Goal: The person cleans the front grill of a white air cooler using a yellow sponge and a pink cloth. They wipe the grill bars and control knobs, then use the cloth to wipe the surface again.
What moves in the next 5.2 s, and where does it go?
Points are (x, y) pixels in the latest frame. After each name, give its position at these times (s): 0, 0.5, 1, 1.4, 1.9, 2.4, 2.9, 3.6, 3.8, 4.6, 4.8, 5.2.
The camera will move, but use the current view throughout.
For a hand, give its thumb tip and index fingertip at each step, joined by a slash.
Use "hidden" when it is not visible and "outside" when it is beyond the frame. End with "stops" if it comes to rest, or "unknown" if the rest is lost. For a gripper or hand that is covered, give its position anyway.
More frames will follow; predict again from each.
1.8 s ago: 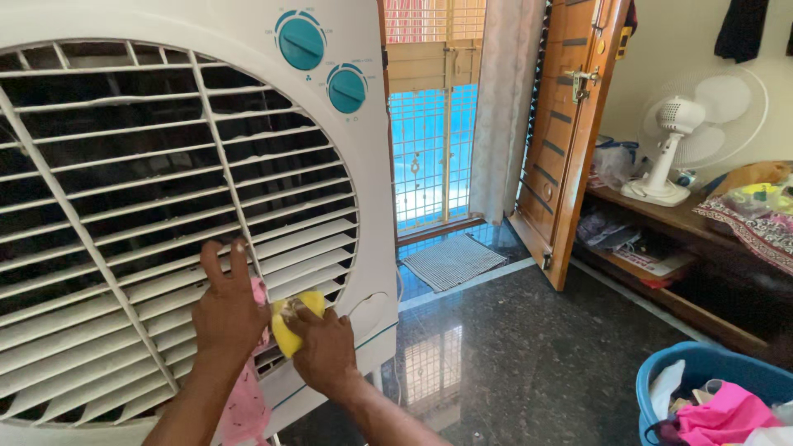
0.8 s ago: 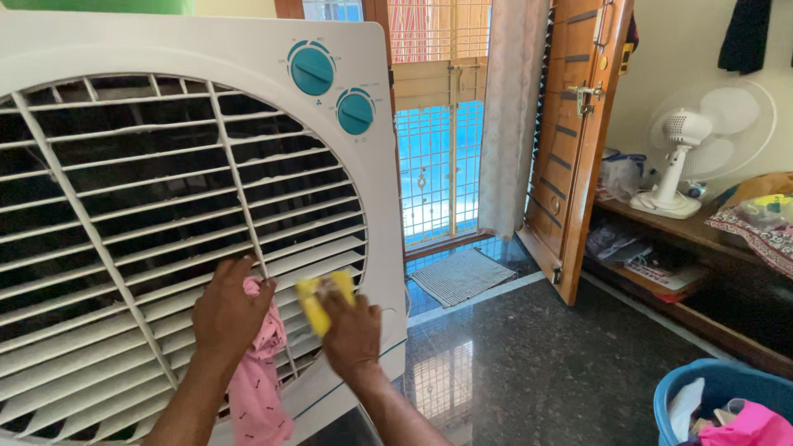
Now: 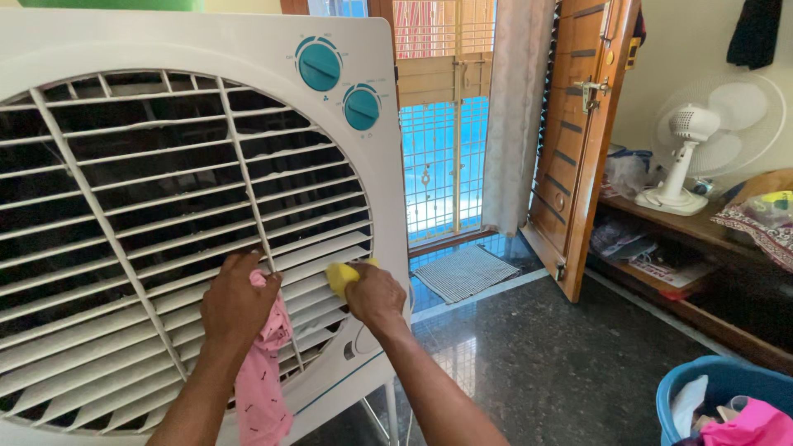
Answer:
yellow sponge: (348, 276) (341, 280) (324, 287) (320, 291) (331, 257) (302, 258) (325, 238) (313, 233) (301, 241) (295, 252) (353, 244) (336, 251)
pink cloth: (263, 369) (266, 368) (264, 364) (269, 367) (267, 370) (272, 364) (263, 346) stops
left hand: (277, 276)/(258, 252) (279, 275)/(260, 251) (277, 274)/(257, 251) (281, 274)/(262, 254) (276, 276)/(258, 253) (282, 274)/(269, 248) (268, 250)/(259, 250) (272, 260)/(264, 246) (272, 265)/(267, 248) (268, 256)/(261, 251) stops
right hand: (355, 282)/(353, 273) (337, 274)/(340, 270) (328, 284)/(312, 278) (327, 290)/(314, 285) (330, 279)/(327, 249) (311, 263)/(310, 252) (342, 255)/(336, 232) (312, 239)/(318, 234) (313, 242)/(312, 236) (296, 276)/(292, 242) (345, 265)/(344, 234) (346, 272)/(336, 246)

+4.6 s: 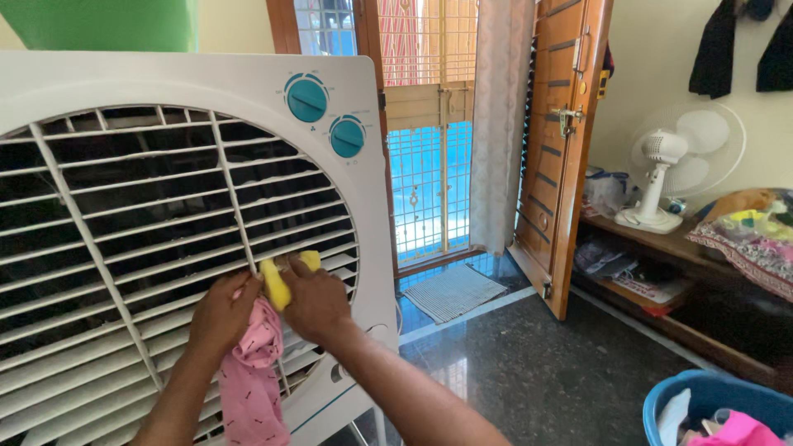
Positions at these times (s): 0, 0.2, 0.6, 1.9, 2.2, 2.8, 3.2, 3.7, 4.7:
yellow sponge: (285, 275) (343, 265) (326, 273) (323, 242) (312, 248) (329, 236) (310, 239) (294, 243) (270, 239)
pink cloth: (254, 374) (249, 371) (250, 372) (255, 373) (246, 371) (241, 372) (246, 374) (244, 368) (215, 343)
left hand: (258, 279)/(251, 274) (255, 276)/(252, 274) (256, 277)/(253, 274) (261, 276)/(259, 273) (261, 282)/(258, 279) (258, 277)/(253, 272) (256, 280)/(253, 275) (252, 273)/(246, 265) (243, 255)/(236, 219)
right hand: (286, 298)/(283, 265) (334, 287)/(334, 256) (336, 293)/(326, 268) (324, 270)/(316, 243) (328, 265)/(312, 240) (325, 242)/(320, 234) (303, 251)/(301, 240) (297, 254)/(288, 238) (269, 258)/(261, 231)

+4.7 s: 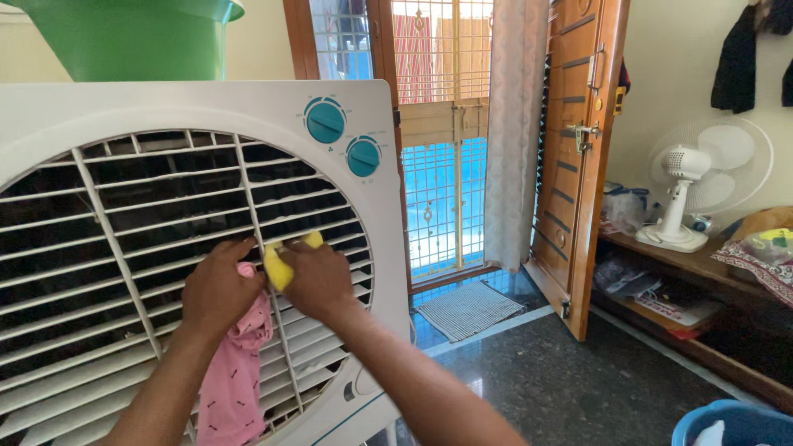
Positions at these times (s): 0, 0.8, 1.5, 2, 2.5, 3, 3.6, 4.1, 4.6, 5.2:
yellow sponge: (287, 258) (302, 252) (347, 253) (319, 262) (307, 268) (281, 242) (300, 232) (335, 209) (287, 220) (288, 218)
pink cloth: (234, 361) (238, 362) (238, 363) (242, 362) (247, 363) (247, 363) (242, 361) (239, 358) (240, 357) (215, 341)
left hand: (262, 273)/(256, 239) (266, 275)/(255, 239) (268, 273)/(255, 236) (270, 276)/(259, 240) (268, 275)/(258, 241) (267, 271)/(257, 241) (269, 272)/(259, 240) (262, 270)/(249, 239) (264, 272)/(253, 239) (252, 234)/(240, 216)
right hand: (286, 277)/(279, 251) (300, 267)/(300, 251) (353, 238)/(358, 241) (329, 250)/(313, 250) (312, 259)/(295, 262) (299, 262)/(293, 237) (310, 243)/(319, 233) (332, 232)/(332, 199) (302, 234)/(295, 213) (292, 238)/(296, 225)

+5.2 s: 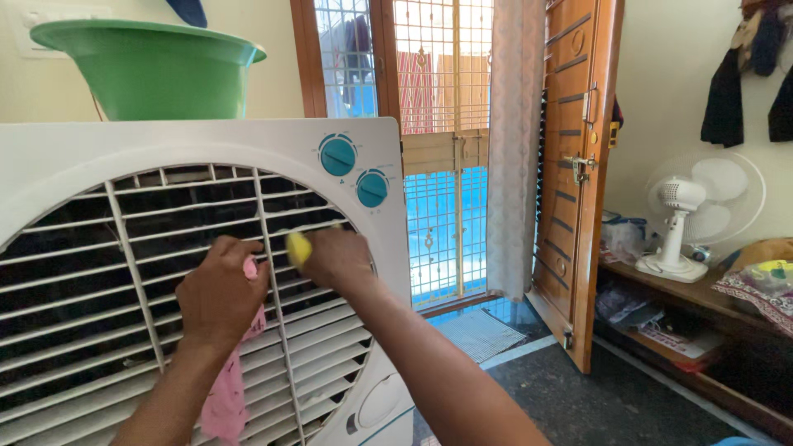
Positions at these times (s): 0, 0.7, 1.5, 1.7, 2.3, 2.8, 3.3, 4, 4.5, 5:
yellow sponge: (301, 248) (283, 239) (319, 235) (366, 245) (327, 230) (309, 249) (276, 198) (273, 198) (280, 211) (295, 212)
pink cloth: (230, 368) (237, 347) (238, 350) (247, 345) (243, 346) (242, 346) (244, 346) (238, 345) (240, 345) (231, 354)
left hand: (269, 264)/(258, 246) (269, 252)/(253, 217) stops
right hand: (305, 267)/(308, 254) (292, 253)/(285, 226) (314, 239)/(310, 233) (360, 229)/(363, 228) (329, 216)/(326, 218) (300, 241)/(294, 242) (299, 219)/(283, 182) (288, 220)/(285, 190) (299, 227)/(287, 202) (312, 228)/(308, 215)

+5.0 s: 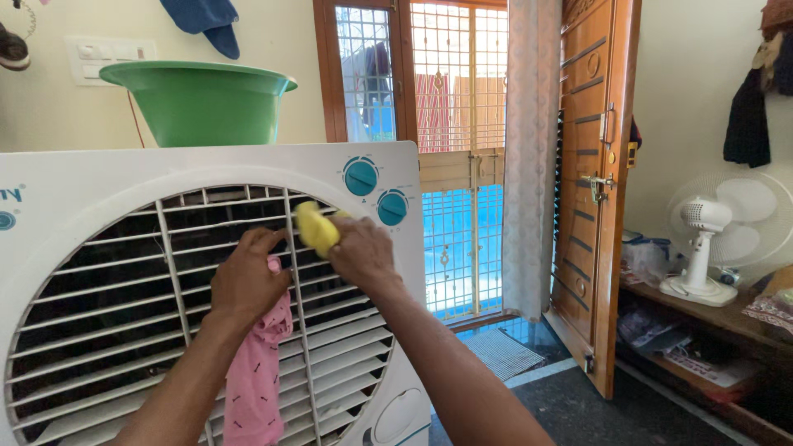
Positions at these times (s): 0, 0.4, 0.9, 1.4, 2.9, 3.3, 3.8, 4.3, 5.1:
yellow sponge: (317, 229) (326, 253) (320, 291) (369, 300) (371, 366) (366, 348) (362, 299) (345, 304) (305, 255)
pink cloth: (255, 363) (249, 367) (252, 373) (264, 383) (275, 423) (301, 372) (277, 419) (263, 406) (205, 377)
left hand: (287, 275)/(283, 233) (283, 283)/(281, 229) (287, 287)/(286, 231) (305, 310)/(284, 234) (304, 320)/(292, 260) (305, 361)/(298, 304) (287, 369)/(290, 304) (275, 366)/(268, 299) (231, 282)/(229, 259)
right hand: (333, 245)/(329, 232) (340, 277)/(327, 234) (331, 312)/(299, 281) (375, 322)/(363, 284) (371, 390)/(378, 346) (374, 382)/(375, 326) (365, 330)/(360, 283) (355, 332)/(346, 289) (302, 265)/(318, 211)

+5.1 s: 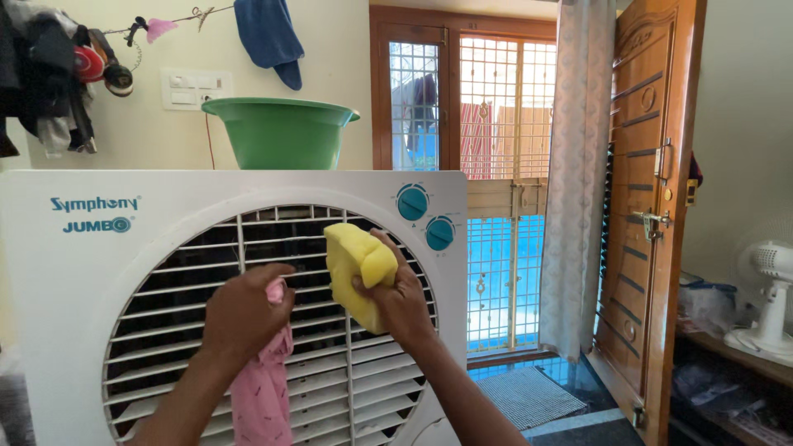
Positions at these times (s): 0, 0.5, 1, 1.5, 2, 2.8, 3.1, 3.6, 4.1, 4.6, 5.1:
yellow sponge: (358, 270) (354, 134) (257, 52) hidden hidden hidden hidden hidden hidden hidden hidden
pink cloth: (263, 375) (222, 276) (236, 226) (262, 205) (302, 253) (343, 359) (366, 325) (392, 370) (351, 342) (391, 355) (387, 274)
left hand: (290, 290)/(289, 270) (228, 178)/(225, 175) (231, 134)/(212, 125) (241, 124)/(218, 120) (293, 181)/(297, 145) (335, 281)/(338, 280) (346, 262)/(354, 269) (365, 283)/(374, 304) (344, 243)/(353, 253) (380, 285)/(379, 276) (350, 241)/(333, 209)
right hand: (355, 279)/(372, 230) (357, 153)/(375, 123) (288, 51)/(279, 27) (278, 75)/(276, 51) (308, 177)/(308, 152) (394, 297)/(388, 297) (418, 263)/(414, 249) (386, 311)/(389, 317) (377, 357)/(375, 337) (400, 301)/(397, 292) (381, 233)/(369, 219)

